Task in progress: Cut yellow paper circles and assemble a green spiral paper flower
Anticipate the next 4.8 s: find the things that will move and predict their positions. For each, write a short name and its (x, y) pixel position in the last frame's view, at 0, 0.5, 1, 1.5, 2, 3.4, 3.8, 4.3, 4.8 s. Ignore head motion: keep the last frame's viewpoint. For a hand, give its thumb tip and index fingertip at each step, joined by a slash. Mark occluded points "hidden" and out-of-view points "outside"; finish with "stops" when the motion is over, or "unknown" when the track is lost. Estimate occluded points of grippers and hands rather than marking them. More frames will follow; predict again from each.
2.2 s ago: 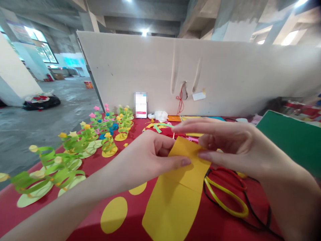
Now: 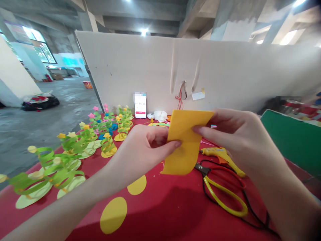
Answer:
yellow paper sheet: (185, 142) (185, 168) (187, 167) (183, 157) (184, 157) (174, 174) (175, 189) (175, 187) (189, 204)
left hand: (183, 141)/(191, 135) (178, 133)/(185, 128) (175, 139)/(189, 133) (182, 139)/(184, 123) (191, 151)/(195, 147) (189, 145)/(170, 162) (188, 147)/(162, 164) (181, 149)/(157, 171) (178, 184)/(177, 206)
right hand: (194, 131)/(186, 122) (195, 134)/(190, 126) (202, 144)/(190, 138) (192, 138)/(189, 134) (201, 125)/(199, 123) (190, 142)/(190, 144) (204, 155)/(208, 163) (189, 158)/(218, 179) (170, 171)/(174, 180)

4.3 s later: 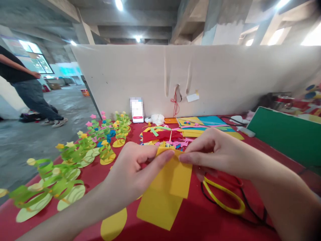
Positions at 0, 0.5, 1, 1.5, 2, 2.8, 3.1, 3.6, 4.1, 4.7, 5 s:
yellow paper sheet: (166, 189) (182, 204) (198, 191) (162, 189) (167, 172) (168, 182) (169, 172) (164, 192) (163, 176) (167, 184) (169, 170)
left hand: (171, 153)/(149, 175) (171, 186)/(172, 208) (152, 197)/(153, 209) (162, 169)/(167, 168) (154, 161)/(157, 162) (152, 159)/(155, 160) (158, 162)/(164, 154) (162, 180)/(170, 179) (159, 167)/(162, 169) (159, 155)/(161, 163) (163, 163)/(170, 158)
right hand: (178, 160)/(205, 178) (162, 174)/(168, 183) (177, 159)/(177, 165) (170, 173)/(168, 176) (177, 169)/(174, 175) (181, 174)/(178, 178) (180, 166)/(178, 171) (175, 172)/(172, 177) (185, 146)/(181, 146) (173, 166)/(170, 166) (176, 157)/(176, 160)

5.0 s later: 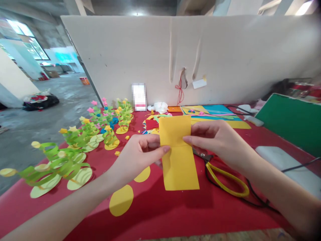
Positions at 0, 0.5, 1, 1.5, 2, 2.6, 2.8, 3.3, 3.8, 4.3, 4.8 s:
yellow paper sheet: (178, 153) (183, 164) (180, 165) (177, 172) (177, 168) (182, 153) (181, 153) (184, 154) (178, 168) (177, 168) (166, 149)
left hand: (171, 146)/(178, 142) (168, 145)/(174, 140) (174, 153)/(180, 144) (174, 153)/(178, 152) (175, 152)/(176, 158) (186, 162)/(188, 158) (186, 160)/(187, 159) (185, 159)/(190, 165) (175, 152)/(164, 168) (174, 157)/(168, 170) (158, 143)/(143, 166)
right hand: (185, 141)/(185, 143) (192, 141)/(184, 139) (188, 143)/(185, 141) (182, 154)/(184, 159) (181, 151)/(179, 159) (190, 135)/(189, 142) (192, 133)/(188, 140) (190, 139)/(186, 142) (184, 151)/(178, 158) (180, 150)/(178, 154) (192, 132)/(191, 134)

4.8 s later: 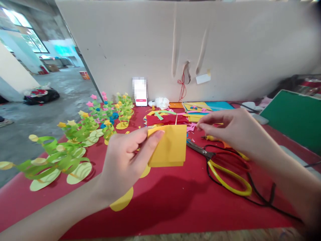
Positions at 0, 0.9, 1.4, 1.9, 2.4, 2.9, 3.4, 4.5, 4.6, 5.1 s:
yellow paper sheet: (168, 146) (176, 176) (181, 198) (169, 156) (173, 181) (174, 182) (172, 182) (174, 203) (173, 202) (175, 185)
left hand: (159, 139)/(143, 163) (160, 164)/(165, 169) (173, 180)/(175, 196) (159, 158)/(165, 164) (164, 170)/(166, 173) (160, 163)/(164, 161) (161, 158)/(168, 168) (167, 185)/(161, 201) (166, 186)/(163, 199) (168, 176)/(172, 181)
right hand: (196, 128)/(194, 131) (187, 162)/(182, 172) (180, 167)/(180, 175) (179, 161)/(178, 165) (178, 166)/(176, 171) (174, 163)/(171, 160) (178, 161)/(171, 162) (170, 177)/(170, 186) (175, 174)/(177, 183) (177, 172)/(173, 180)

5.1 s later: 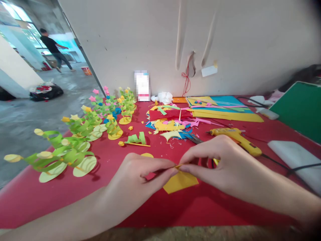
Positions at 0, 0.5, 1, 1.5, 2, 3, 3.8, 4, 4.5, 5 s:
yellow paper sheet: (181, 181) (185, 167) (169, 173) (173, 164) (174, 160) (174, 159) (174, 168) (174, 160) (177, 170) (175, 161)
left hand: (174, 171)/(177, 176) (167, 159)/(169, 162) (167, 170)/(177, 168) (164, 158)/(169, 157) (158, 145)/(164, 142) (166, 160)/(167, 164) (168, 165)/(171, 169) (164, 162)/(167, 165) (171, 169)/(173, 174) (167, 161)/(172, 162)
right hand: (183, 168)/(178, 175) (195, 149)/(195, 157) (186, 172)/(180, 178) (193, 167)/(187, 177) (191, 154)/(185, 157) (197, 137)/(194, 139) (183, 154)/(178, 157) (194, 132)/(191, 132) (178, 162)/(174, 166) (189, 142)/(183, 143)

